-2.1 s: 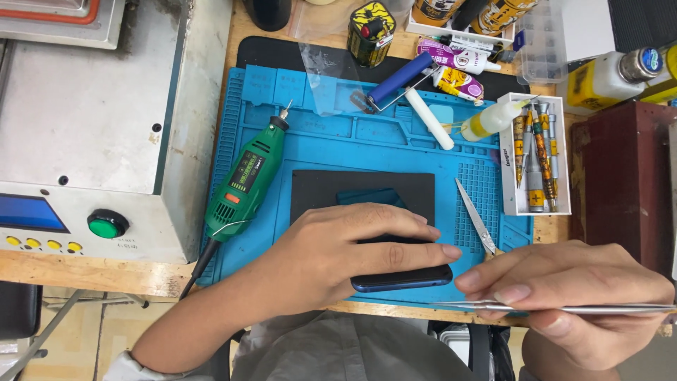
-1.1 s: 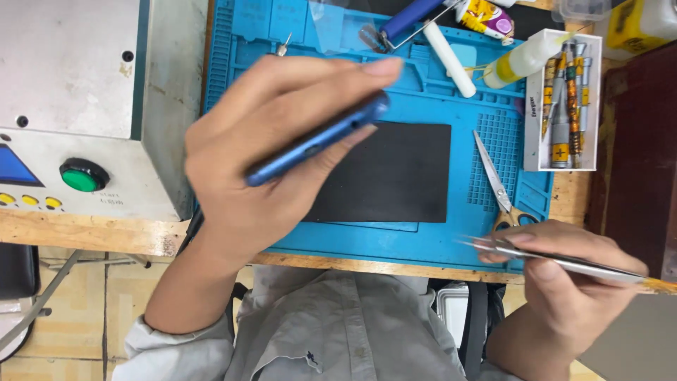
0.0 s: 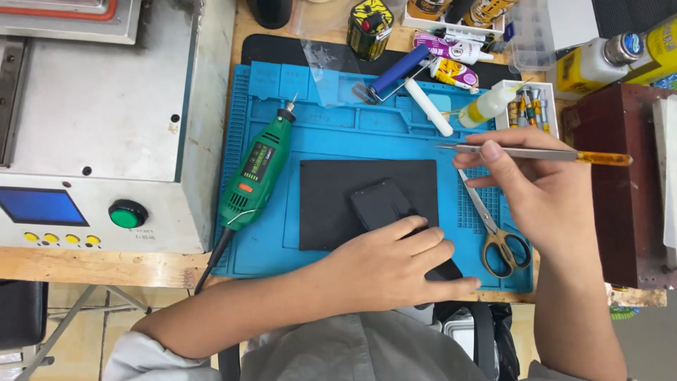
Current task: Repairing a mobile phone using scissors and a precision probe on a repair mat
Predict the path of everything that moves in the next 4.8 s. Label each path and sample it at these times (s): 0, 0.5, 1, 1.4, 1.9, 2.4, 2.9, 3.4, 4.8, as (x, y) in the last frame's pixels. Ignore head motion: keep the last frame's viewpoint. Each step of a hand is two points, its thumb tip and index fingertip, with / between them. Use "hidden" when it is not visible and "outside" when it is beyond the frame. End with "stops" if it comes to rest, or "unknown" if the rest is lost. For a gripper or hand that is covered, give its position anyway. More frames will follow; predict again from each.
blue smartphone: (400, 228) (380, 205) (374, 204) (379, 205) (393, 203) (366, 179) (422, 232) (379, 242) (379, 236)
metal tweezers with orange end: (534, 153) (464, 140) (458, 136) (472, 137) (561, 140) (621, 139) (553, 143) (482, 174) (456, 142)
black rectangular pad: (368, 204) (368, 204) (368, 204) (368, 204) (368, 204) (375, 168) (409, 221) (386, 234) (386, 234)
left hand: (446, 271)/(475, 279) (432, 237)/(449, 240) (432, 240)/(440, 236) (431, 237)/(447, 237) (443, 226)/(455, 231) (393, 162)/(393, 149) (481, 255)/(487, 252) (439, 263)/(446, 252) (448, 247)/(447, 236)
right hand: (486, 145)/(472, 141) (429, 137)/(421, 131) (426, 134)/(419, 125) (438, 136)/(431, 126) (520, 132)/(507, 119) (590, 124)/(560, 114) (506, 137)/(493, 127) (442, 167)/(437, 158) (422, 143)/(418, 132)

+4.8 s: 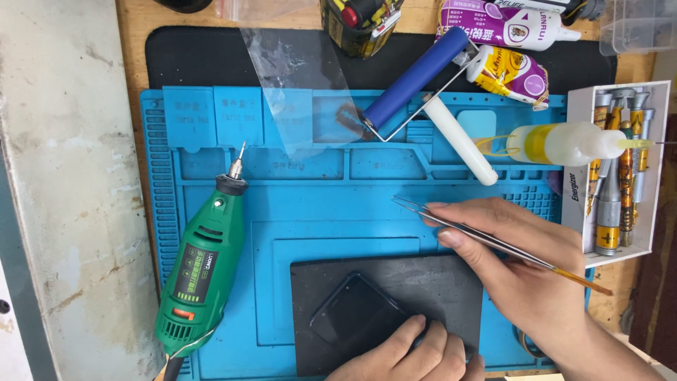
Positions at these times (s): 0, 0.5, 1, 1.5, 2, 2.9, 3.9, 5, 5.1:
metal tweezers with orange end: (502, 246) (501, 249) (503, 247) (438, 227) (429, 221) (403, 194) (409, 186) (415, 188) (419, 193)
left hand: (471, 361)/(471, 348) (463, 360)/(468, 348) (463, 363)/(465, 354) outside/(453, 379) outside/(447, 379) outside/(446, 378) outside/(445, 375) outside/(444, 379) outside
right hand: (442, 235)/(434, 211) (444, 238)/(435, 213) (442, 236)/(435, 211) (364, 220)/(352, 193) (365, 210)/(354, 189) (348, 191)/(337, 166) (351, 182)/(341, 159) (354, 183)/(342, 163) (357, 189)/(345, 167)

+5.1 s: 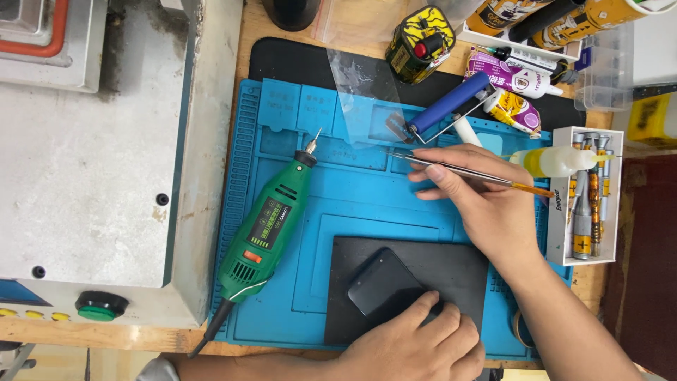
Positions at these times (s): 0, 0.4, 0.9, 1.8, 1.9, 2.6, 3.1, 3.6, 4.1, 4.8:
blue smartphone: (400, 298) (438, 348) outside (472, 374) (470, 370) (471, 367) (471, 364) (469, 362) (473, 364) outside
metal tweezers with orange end: (471, 173) (581, 259) outside outside outside outside outside outside outside outside
left hand: (473, 355)/(470, 345) outside outside outside outside outside outside outside outside outside
right hand: (427, 167)/(415, 154) (529, 247)/(504, 221) outside outside outside outside outside outside outside outside

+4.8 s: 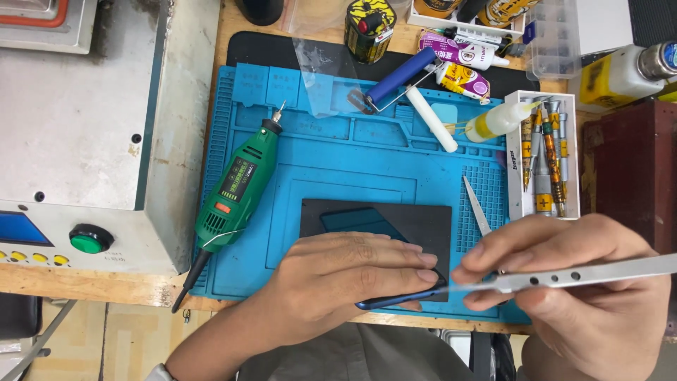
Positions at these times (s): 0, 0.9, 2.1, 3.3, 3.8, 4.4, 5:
metal tweezers with orange end: (566, 277) (525, 312) (504, 329) stops
right hand: (523, 287)/(514, 258) (470, 324)/(456, 287) (461, 331)/(426, 285) (452, 326)/(425, 288) (455, 329)/(428, 287) stops

